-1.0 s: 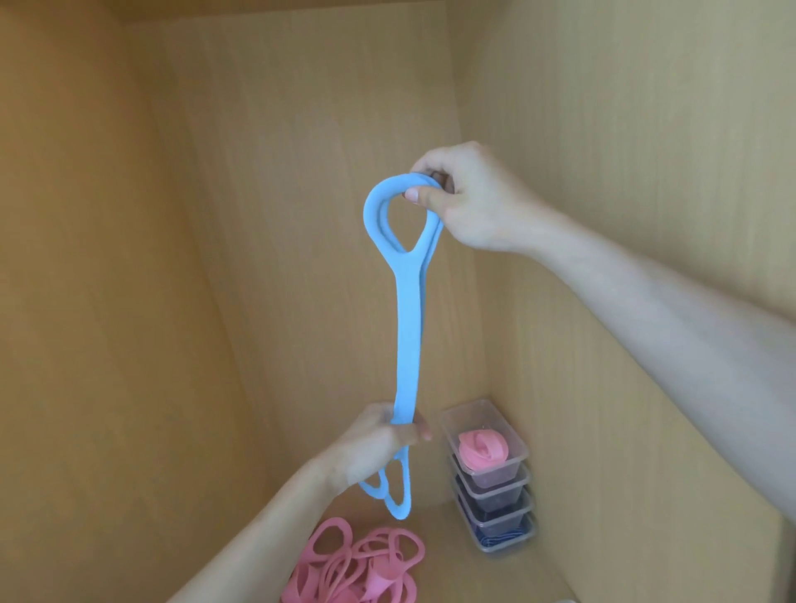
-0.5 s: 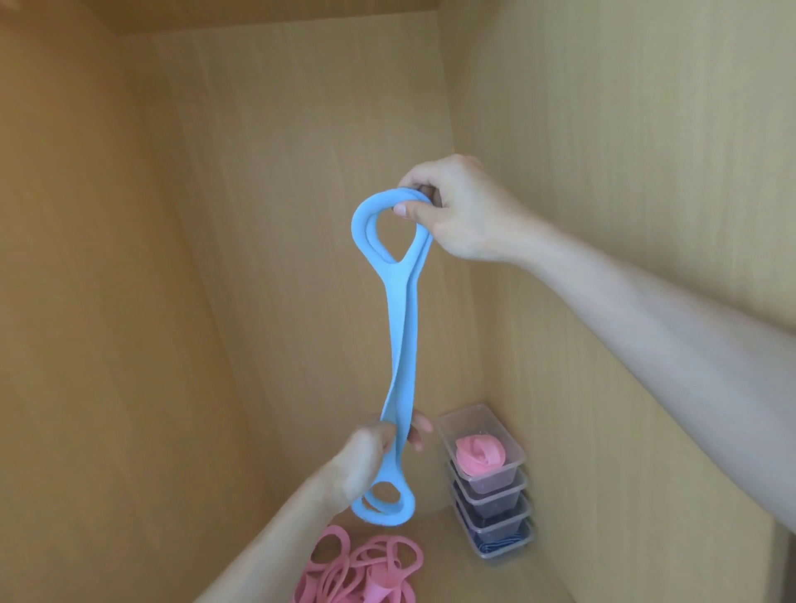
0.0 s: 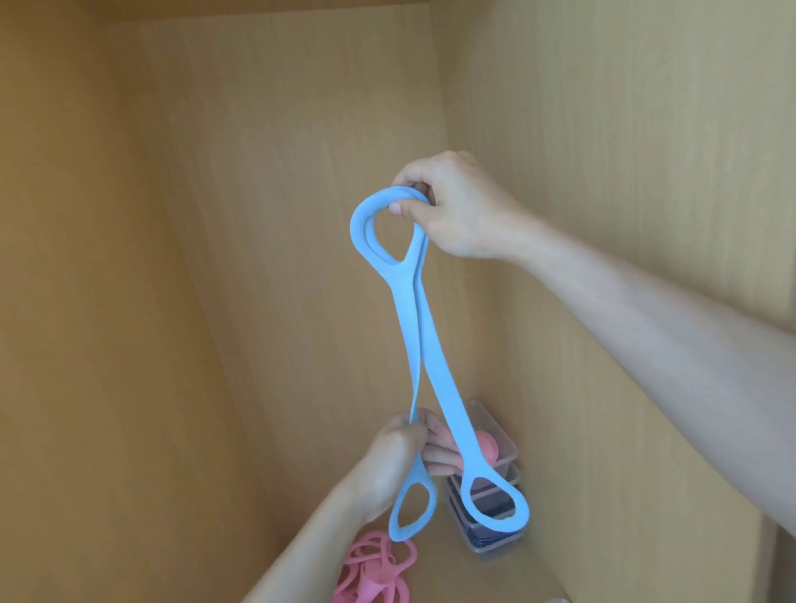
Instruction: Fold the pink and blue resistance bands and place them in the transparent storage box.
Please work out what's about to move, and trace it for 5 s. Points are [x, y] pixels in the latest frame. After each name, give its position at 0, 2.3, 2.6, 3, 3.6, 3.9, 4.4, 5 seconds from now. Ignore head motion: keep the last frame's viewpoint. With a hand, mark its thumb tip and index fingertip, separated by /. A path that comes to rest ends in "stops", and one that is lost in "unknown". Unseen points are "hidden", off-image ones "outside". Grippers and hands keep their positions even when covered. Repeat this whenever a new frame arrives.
blue resistance bands: [420, 342] [396, 372] [413, 375] [409, 383] [392, 457] [387, 476] [395, 519] [398, 531]
left hand: [432, 441]/[451, 436] [351, 327]/[371, 331] [373, 321]/[387, 318] [369, 331]/[382, 326] [355, 461]/[367, 447] [365, 507]/[345, 484] [387, 538]/[404, 535] [366, 515]/[371, 503]
right hand: [396, 204]/[395, 215] [469, 448]/[444, 429] [457, 435]/[462, 423] [443, 437]/[434, 421] [426, 450]/[405, 441] [412, 461]/[391, 453] [411, 506]/[391, 496] [428, 528]/[409, 525]

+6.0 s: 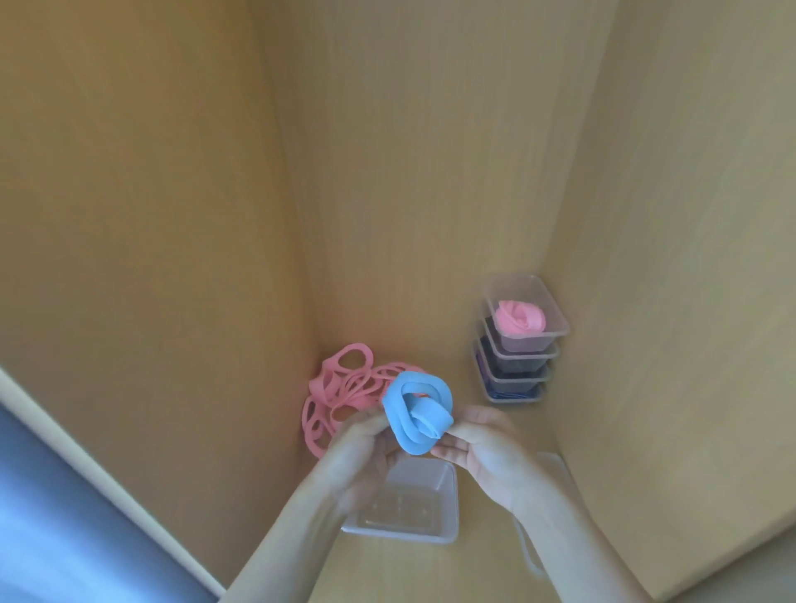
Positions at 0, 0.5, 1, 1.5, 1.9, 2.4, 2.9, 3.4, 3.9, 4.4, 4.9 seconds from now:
blue resistance bands: [418, 412] [409, 435] [401, 461] [395, 496] [397, 501] stops
transparent box lid: [547, 512] [547, 512] [547, 512] [547, 512] [547, 512] [547, 512] [538, 522] [524, 527] [409, 498] [345, 536] [379, 481]
left hand: [409, 407]/[429, 403] [401, 417]/[416, 421] [382, 443]/[397, 454] [384, 510]/[385, 470] [382, 507]/[386, 465] [382, 553]/[334, 478] [371, 573]/[334, 513] [351, 570]/[333, 516] [333, 523]/[328, 487] [329, 508]/[335, 521] [347, 511]/[348, 485]
right hand: [429, 419]/[423, 415] [441, 412]/[425, 428] [417, 461]/[421, 456] [404, 485]/[421, 483] [409, 494]/[411, 496] [518, 536]/[531, 549] [533, 544]/[547, 555] [561, 539]/[570, 542] [518, 484]/[515, 489] [454, 504]/[452, 521] [449, 455]/[457, 459]

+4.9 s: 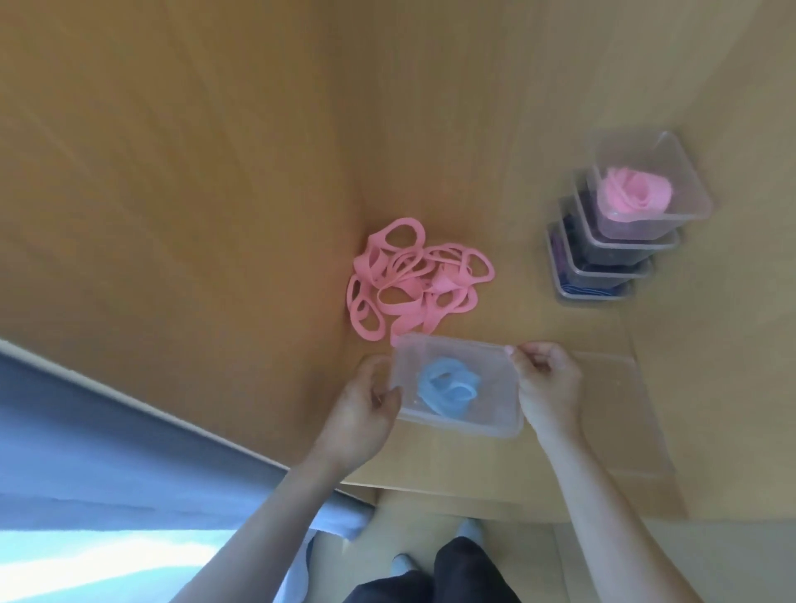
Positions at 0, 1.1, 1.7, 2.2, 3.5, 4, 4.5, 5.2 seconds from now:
blue resistance bands: [448, 387] [448, 387] [448, 387] [448, 387] [450, 365] [444, 347] [491, 297] [638, 131]
transparent storage box: [453, 388] [453, 388] [453, 388] [437, 379] [446, 366] [444, 347] [496, 293] [682, 120]
transparent box lid: [455, 384] [459, 383] [440, 378] [440, 376] [444, 350] [447, 329] [501, 271] [700, 103]
left hand: [397, 388]/[400, 365] [391, 385]/[402, 336] [400, 383]/[408, 332] [415, 383]/[399, 343] [426, 368]/[420, 334] [417, 321]/[429, 316] [415, 283]/[424, 272] [419, 307]/[436, 288]
right hand: [510, 347]/[520, 353] [509, 350]/[496, 356] [438, 379]/[448, 343] [426, 417]/[442, 346] [430, 378]/[451, 327] unknown

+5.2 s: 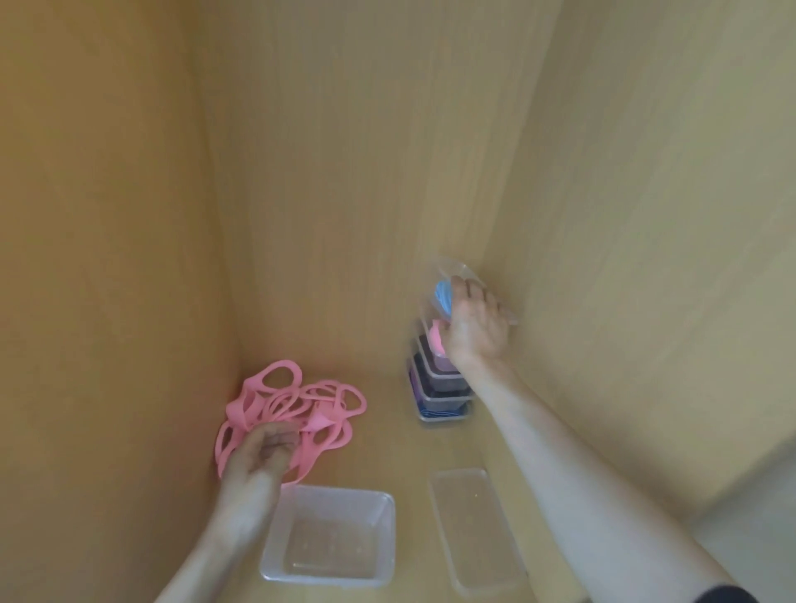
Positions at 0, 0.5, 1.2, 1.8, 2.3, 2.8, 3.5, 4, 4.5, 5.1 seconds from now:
blue resistance bands: [444, 297] [451, 302] [461, 309] stops
transparent box lid: [473, 283] [470, 298] stops
pink resistance band: hidden hidden [302, 455] [290, 462] [325, 402] [358, 333] [408, 377] [427, 366] [398, 312] [370, 390]
pink resistance band: hidden hidden hidden hidden hidden hidden [344, 412] [346, 417] [343, 424] [330, 397]
left hand: [285, 453]/[300, 432] [278, 463]/[294, 443] [261, 494]/[275, 472] [232, 500]/[253, 477] [242, 491]/[261, 469] [286, 443]/[297, 436] [344, 392]/[340, 395] [352, 394]/[358, 396] [345, 407]/[352, 407] [325, 358]/[333, 341]
right hand: [444, 322]/[458, 283] [426, 331]/[449, 310] [384, 404]/[384, 376] [295, 484]/[299, 487] [327, 401]/[326, 404] [362, 330]/[360, 331] [413, 383]/[410, 385] [437, 385]/[432, 382] [407, 331]/[404, 329] [380, 418]/[383, 424]

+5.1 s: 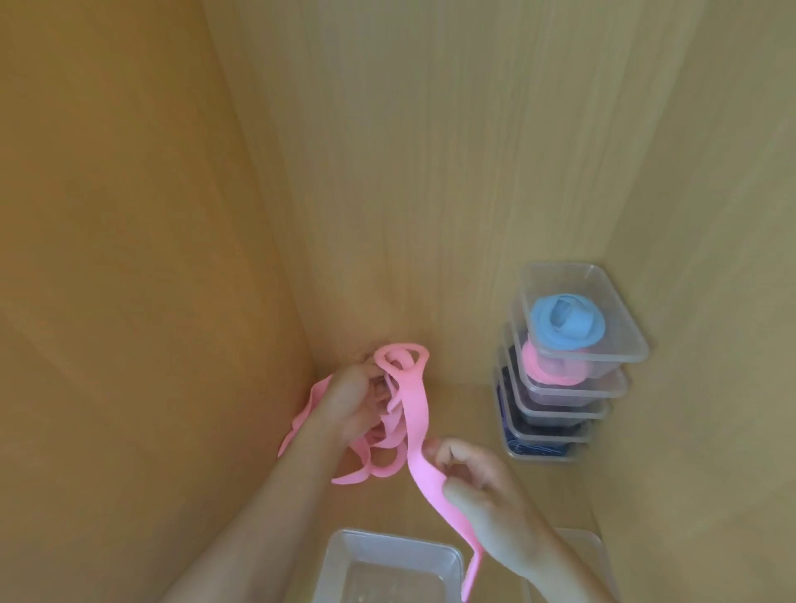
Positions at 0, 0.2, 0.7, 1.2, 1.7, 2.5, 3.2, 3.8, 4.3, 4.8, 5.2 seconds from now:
pink resistance band: [420, 460] [423, 446] [439, 353] [498, 309] [441, 315] [446, 375] [461, 370] [454, 357] [422, 362] [443, 327] [430, 352]
pink resistance band: [393, 423] [398, 397] [389, 347] [394, 331] [425, 318] [435, 382] [446, 376] [442, 365] [413, 363] [418, 334] [413, 354]
pink resistance band: hidden hidden hidden hidden hidden [368, 431] [382, 424] [373, 384] [405, 370] [418, 351] [409, 377]
left hand: [388, 375]/[399, 353] [400, 350]/[413, 328] [398, 291]/[432, 272] [394, 229]/[389, 190] [404, 231]/[429, 200] [376, 301]/[403, 289] [392, 391]/[378, 396] [394, 327]/[392, 312] [382, 239]/[382, 225] [394, 203]/[430, 206] [383, 178]/[424, 182]
right hand: [440, 487]/[444, 493] [446, 482]/[442, 482] [460, 280]/[441, 295] [473, 207]/[474, 205] [445, 207]/[457, 207] [456, 271]/[455, 270] [469, 312]/[474, 296] [462, 283]/[461, 271] [439, 224]/[437, 220] [455, 205]/[453, 204] [451, 207]/[456, 207]

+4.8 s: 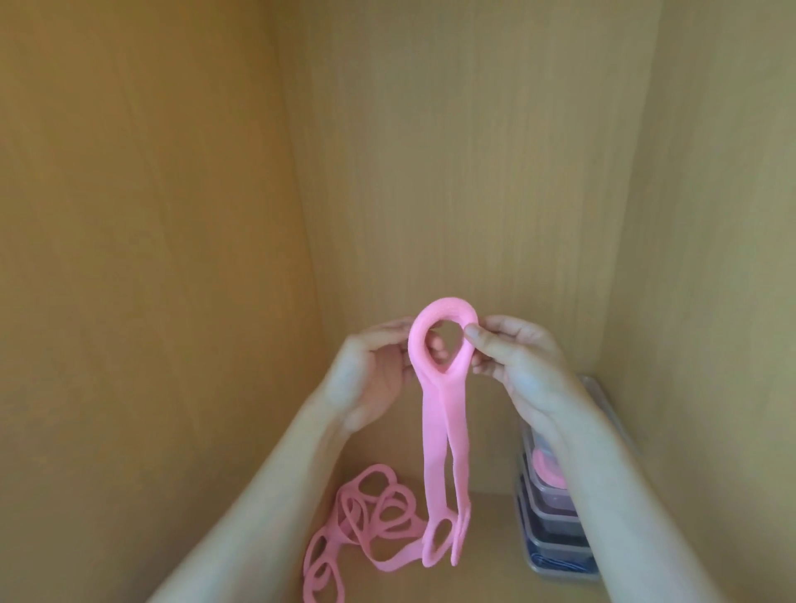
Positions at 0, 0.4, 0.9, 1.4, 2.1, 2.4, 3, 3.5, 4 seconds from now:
pink resistance band: [454, 423] [445, 444] [439, 404] [464, 384] [409, 361] [389, 351] [394, 383] [411, 362] [420, 357]
pink resistance band: [437, 429] [432, 447] [435, 407] [469, 387] [409, 365] [387, 356] [391, 385] [408, 365] [417, 360]
pink resistance band: [433, 433] [427, 453] [437, 415] [480, 396] [417, 370] [393, 361] [395, 389] [419, 370] [431, 365]
left hand: [419, 332]/[444, 333] [411, 313]/[440, 316] [410, 299]/[433, 308] [467, 422]/[489, 397] [398, 380]/[408, 352] [380, 363]/[397, 345] [399, 404]/[412, 383] [404, 385]/[430, 363] [407, 382]/[438, 358]
right hand: [462, 332]/[461, 331] [460, 333]/[463, 333] [450, 308]/[451, 310] [448, 251]/[453, 260] [498, 341]/[498, 337] [443, 423]/[427, 420] [397, 520]/[377, 524] [404, 493]/[373, 502] [405, 506]/[377, 481]

